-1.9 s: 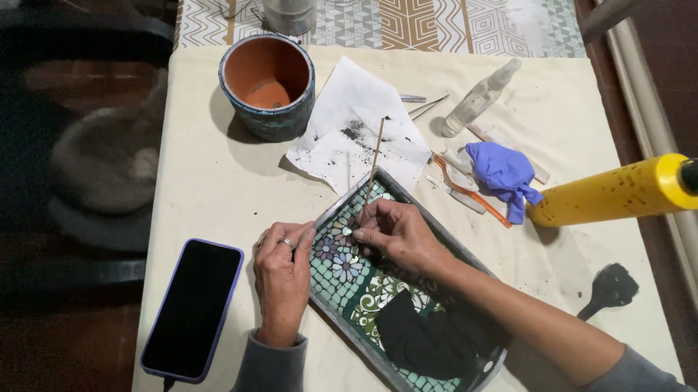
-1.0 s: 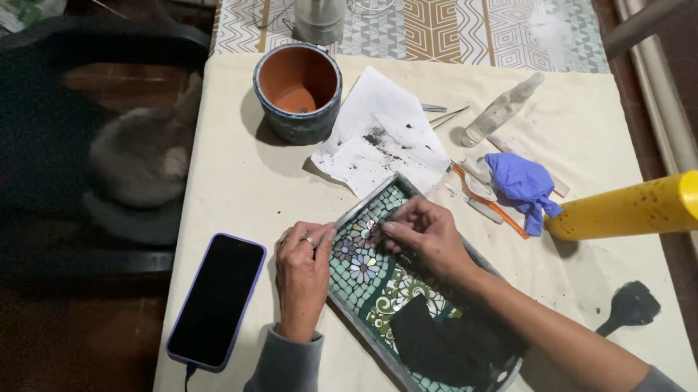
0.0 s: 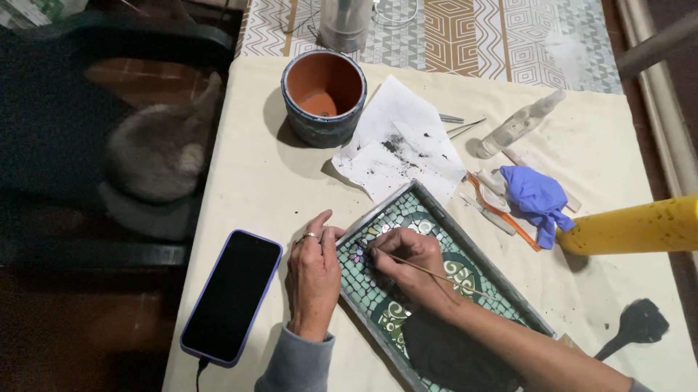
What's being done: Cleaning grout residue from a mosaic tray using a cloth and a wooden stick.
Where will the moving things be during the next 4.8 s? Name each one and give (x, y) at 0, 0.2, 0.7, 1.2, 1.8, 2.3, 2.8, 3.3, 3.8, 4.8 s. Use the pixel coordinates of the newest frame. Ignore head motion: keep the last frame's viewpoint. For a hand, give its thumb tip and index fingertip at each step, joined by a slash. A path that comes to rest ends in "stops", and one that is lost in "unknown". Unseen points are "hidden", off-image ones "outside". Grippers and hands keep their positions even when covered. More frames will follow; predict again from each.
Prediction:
thin wooden stick: (431, 272) (433, 274) (427, 283) (434, 280) (431, 283) (437, 275) (436, 278) (462, 374) (439, 262) (404, 281)
black cloth: (458, 354) (458, 354) (458, 354) (458, 354) (458, 354) (458, 354) (458, 354) (462, 342) (451, 288) (439, 282)
right hand: (373, 256)/(383, 260) (376, 252)/(384, 256) (369, 259)/(372, 261) (377, 249)/(385, 254) (375, 254)/(383, 260) (391, 237)/(395, 241) (387, 242)/(397, 246) (439, 391)/(438, 379) (420, 220)/(415, 203) (392, 225)/(384, 208)

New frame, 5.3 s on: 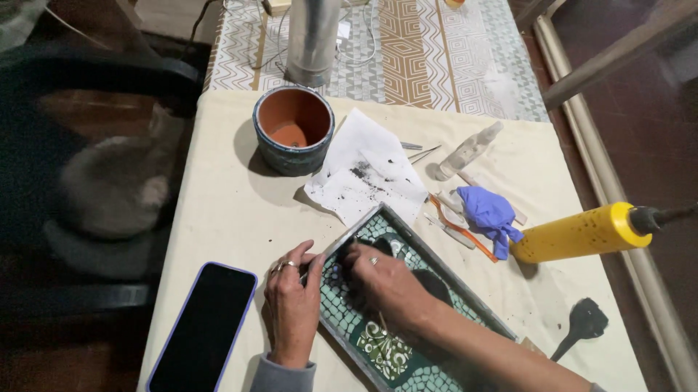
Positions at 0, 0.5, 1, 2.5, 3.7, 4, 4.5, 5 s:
thin wooden stick: (380, 314) (376, 314) (402, 307) (440, 354) (386, 344) (363, 323) (409, 326) (398, 357)
black cloth: (404, 299) (400, 286) (404, 285) (424, 317) (431, 309) (425, 295) (418, 306) (434, 311)
left hand: (321, 266)/(311, 247) (323, 262)/(313, 244) (322, 258)/(311, 243) (300, 252)/(280, 224) (296, 250)/(276, 224) stops
right hand: (348, 275)/(340, 268) (352, 271)/(345, 252) (376, 248)/(351, 256) (383, 328)/(396, 331) (358, 342)/(371, 339) (333, 306)/(341, 304) (365, 295)/(346, 279) (365, 354)/(382, 351)

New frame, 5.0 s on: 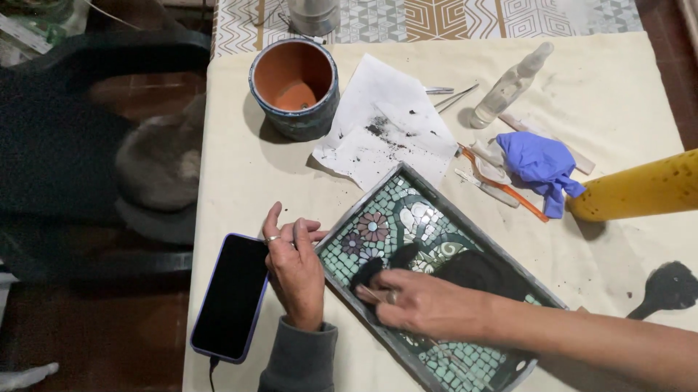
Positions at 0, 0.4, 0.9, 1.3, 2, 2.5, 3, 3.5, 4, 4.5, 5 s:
thin wooden stick: (420, 324) (405, 293) (448, 341) (400, 299) (410, 315) (393, 307) (472, 276) (434, 328) (426, 327) stops
black cloth: (453, 279) (430, 265) (453, 283) (426, 270) (439, 285) (425, 282) (448, 304) stops
right hand: (386, 323)/(403, 320) (364, 282)/(368, 279) (399, 326)/(409, 325) (349, 282)/(368, 282) (364, 297)/(390, 296) (351, 277)/(364, 274) (423, 269)/(362, 233) (375, 299)/(391, 298) (367, 301)/(385, 297) (368, 295)/(385, 297) (369, 294)/(385, 295)

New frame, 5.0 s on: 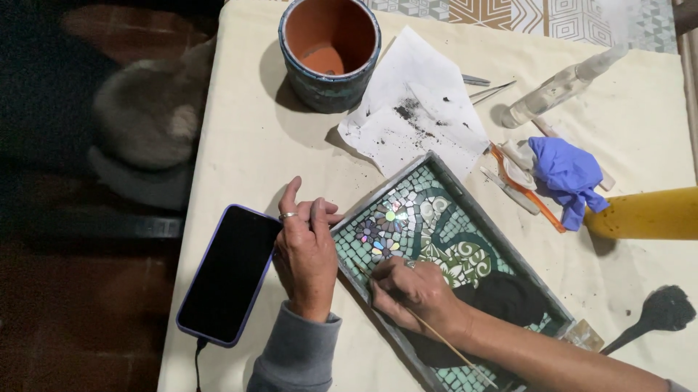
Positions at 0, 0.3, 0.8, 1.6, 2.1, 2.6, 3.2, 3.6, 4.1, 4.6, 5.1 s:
thin wooden stick: (430, 329) (428, 327) (421, 322) (415, 314) (429, 337) (429, 340) (427, 339) (431, 340) (430, 338) (426, 335) (432, 343)
right hand: (373, 290)/(390, 294) (372, 291)/(389, 294) (371, 287)/(388, 293) (372, 286)/(384, 290) (375, 296)/(397, 301) (374, 297)/(401, 304) (375, 299)/(401, 306) (373, 297)/(397, 301) (376, 298)/(399, 304) (376, 299)/(401, 306) (376, 304)/(407, 308)

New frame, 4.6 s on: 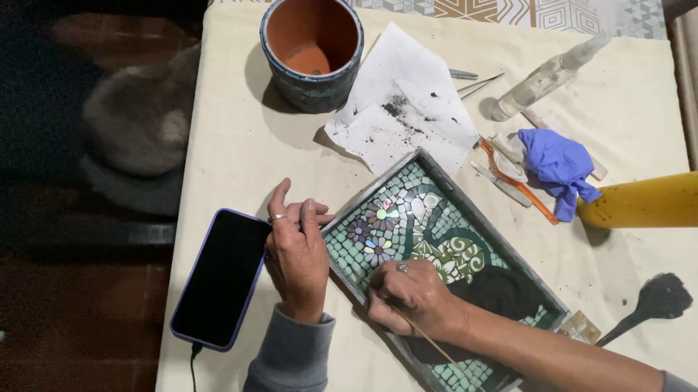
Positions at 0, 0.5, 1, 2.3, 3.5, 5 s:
thin wooden stick: (421, 332) (427, 340) (457, 322) (455, 321) (457, 328) (478, 323)
right hand: (370, 298)/(395, 304) (370, 303)/(401, 306) (391, 297)/(414, 297) (389, 292)/(409, 294) (385, 297)/(402, 300) (405, 299)/(427, 303)

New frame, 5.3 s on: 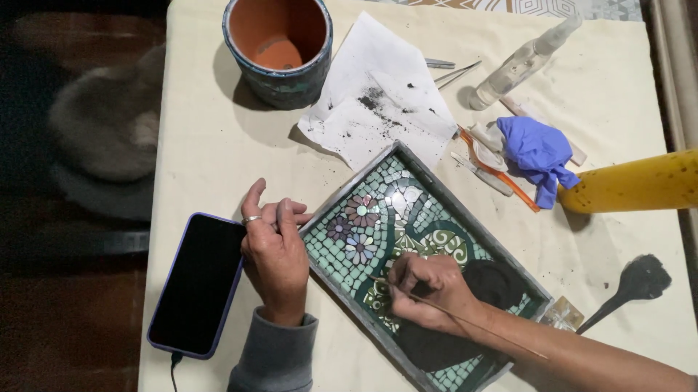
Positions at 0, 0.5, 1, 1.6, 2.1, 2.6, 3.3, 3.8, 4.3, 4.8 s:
thin wooden stick: (460, 318) (459, 310) (465, 306) (526, 255) (504, 266) (522, 350) (480, 256) (455, 277) (455, 286) (454, 297)
green mosaic tray: (420, 273) (420, 273) (420, 273) (430, 279) (427, 277) (425, 302) (430, 293) stops
left hand: (289, 206)/(260, 182) (290, 205)/(262, 181) (288, 208)/(260, 183) (305, 222)/(266, 190) (369, 301)/(304, 264) (359, 282)/(346, 233) (353, 259)/(357, 233) (354, 267)/(354, 234) (354, 267)/(354, 235) (355, 265)/(359, 232)
right hand: (390, 297)/(414, 296) (395, 285)/(418, 288) (401, 273)/(424, 280) (475, 213)/(479, 199) (479, 222)/(486, 228) (491, 313)/(493, 305) (402, 247)/(417, 247) (390, 244)/(403, 251) (384, 255)/(399, 261) (383, 273)/(403, 274)

